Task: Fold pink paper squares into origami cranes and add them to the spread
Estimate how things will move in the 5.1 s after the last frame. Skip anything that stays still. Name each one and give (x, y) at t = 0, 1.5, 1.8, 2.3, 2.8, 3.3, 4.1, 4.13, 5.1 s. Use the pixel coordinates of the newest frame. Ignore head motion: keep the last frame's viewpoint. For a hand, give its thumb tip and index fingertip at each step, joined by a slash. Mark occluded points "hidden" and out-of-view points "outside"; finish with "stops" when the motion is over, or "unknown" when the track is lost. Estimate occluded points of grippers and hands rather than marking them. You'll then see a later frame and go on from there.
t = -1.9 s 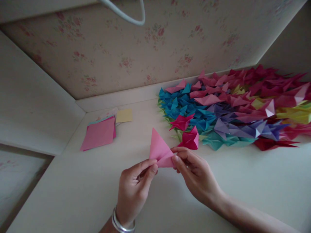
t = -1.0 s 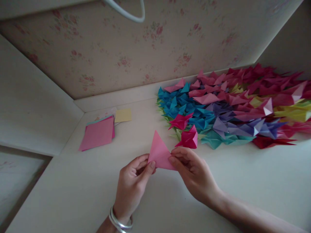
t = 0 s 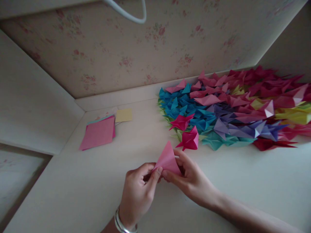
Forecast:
pink folded origami paper: (168, 161) (158, 161) (178, 182) (170, 175) (169, 179) (169, 178) (169, 176) stops
left hand: (162, 169)/(163, 175) (150, 158)/(154, 165) (170, 174)/(172, 184) (164, 168)/(166, 178) (162, 168)/(165, 178) (162, 169)/(165, 178) (162, 167)/(165, 177) (162, 167)/(166, 176) (163, 165)/(162, 168)
right hand: (164, 170)/(164, 159) (182, 152)/(180, 151) (171, 163)/(168, 163) (185, 147)/(178, 151) (176, 175)/(169, 168) (177, 176)/(170, 170) (178, 167)/(174, 166) (179, 166)/(174, 165) (172, 175)/(169, 151)

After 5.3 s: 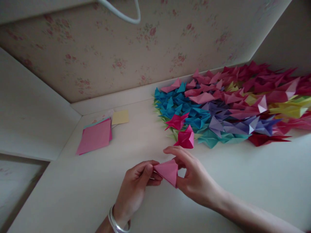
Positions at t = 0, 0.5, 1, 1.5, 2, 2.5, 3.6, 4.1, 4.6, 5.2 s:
pink folded origami paper: (168, 172) (176, 181) (163, 175) (166, 175) (166, 191) (156, 180) (157, 166) (157, 163) (155, 164) (155, 172)
left hand: (155, 162)/(160, 165) (162, 172)/(166, 167) (152, 164)/(154, 161) (154, 162)/(160, 163) (158, 168)/(158, 183) (148, 160)/(150, 163) (155, 173)/(155, 160) (157, 177)/(156, 160) (157, 176)/(161, 165) (158, 173)/(162, 181)
right hand: (170, 172)/(163, 153) (171, 179)/(163, 157) (173, 155)/(164, 152) (167, 161)/(163, 165) (163, 169)/(164, 181) (165, 161)/(167, 175) (167, 163)/(164, 166) (165, 167)/(163, 168) (165, 178)/(159, 166) (163, 174)/(161, 180)

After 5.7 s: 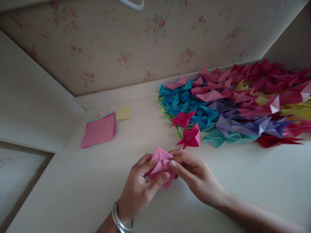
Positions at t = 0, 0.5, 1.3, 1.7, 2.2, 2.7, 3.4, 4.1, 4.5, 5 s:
pink folded origami paper: (162, 166) (164, 167) (169, 168) (172, 169) (174, 165) (174, 162) (169, 169) (166, 181) stops
left hand: (168, 172)/(171, 170) (167, 173)/(174, 171) (163, 172)/(162, 150) (164, 179)/(165, 151) (165, 175)/(168, 155) (162, 167)/(165, 167) (163, 167)/(165, 164) (159, 162)/(160, 170) stops
right hand: (170, 163)/(169, 174) (172, 161)/(170, 169) (175, 158)/(175, 163) (176, 156)/(177, 162) (181, 152)/(181, 158) (179, 153)/(179, 156) (172, 159)/(173, 158) (165, 168)/(167, 164) (166, 164)/(165, 164) (162, 172)/(161, 158)

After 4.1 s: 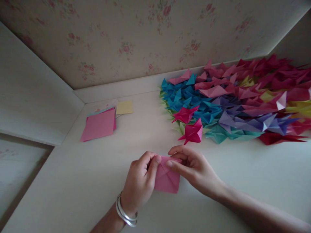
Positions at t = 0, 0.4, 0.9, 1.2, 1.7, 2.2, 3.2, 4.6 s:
pink folded origami paper: (167, 175) (167, 175) (167, 175) (168, 176) (168, 176) (170, 166) (164, 166) (172, 172)
left hand: (160, 156)/(161, 164) (158, 155)/(159, 166) (159, 155)/(160, 166) (161, 157)/(163, 165) (159, 155)/(159, 166) (153, 159)/(156, 144) (164, 161)/(170, 161) (161, 172)/(171, 172)
right hand: (166, 162)/(168, 158) (168, 159)/(166, 158) (163, 166)/(162, 153) (160, 173)/(160, 156) (168, 166)/(164, 157) (177, 155)/(170, 147) (170, 164)/(169, 173) (178, 162)/(174, 164)

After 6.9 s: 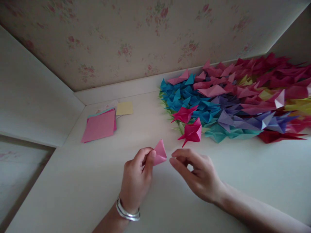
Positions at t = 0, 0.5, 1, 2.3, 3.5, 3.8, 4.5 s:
pink folded origami paper: (159, 154) (171, 154) (169, 160) (170, 164) (173, 169) (173, 168) (173, 166)
left hand: (155, 153)/(156, 155) (168, 163)/(173, 153) (167, 163)/(172, 151) (164, 170)/(171, 152) (165, 158)/(169, 153) (166, 160)/(169, 152) (165, 158)/(168, 154)
right hand: (173, 161)/(172, 158) (168, 161)/(170, 161) (172, 159)/(174, 165) (174, 164)/(167, 158) (174, 166)/(165, 162) (178, 164)/(167, 156) (176, 159)/(170, 161)

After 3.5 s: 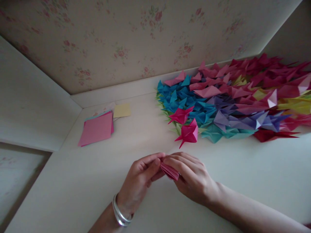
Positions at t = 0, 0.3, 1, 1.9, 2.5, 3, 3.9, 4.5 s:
pink folded origami paper: (170, 171) (169, 170) (169, 168) (164, 169) (165, 163) (169, 168) (163, 161) (163, 157)
left hand: (162, 160)/(166, 154) (162, 162)/(165, 154) (162, 161)/(165, 156) (158, 159)/(156, 151) (161, 162)/(159, 152) (165, 171)/(167, 165) (153, 160)/(159, 160) (154, 160)/(159, 153)
right hand: (171, 167)/(161, 164) (175, 166)/(164, 158) (173, 161)/(167, 163) (164, 159)/(162, 164) (167, 156)/(165, 159) (167, 154)/(165, 155) (173, 160)/(169, 161) (170, 157)/(169, 157)

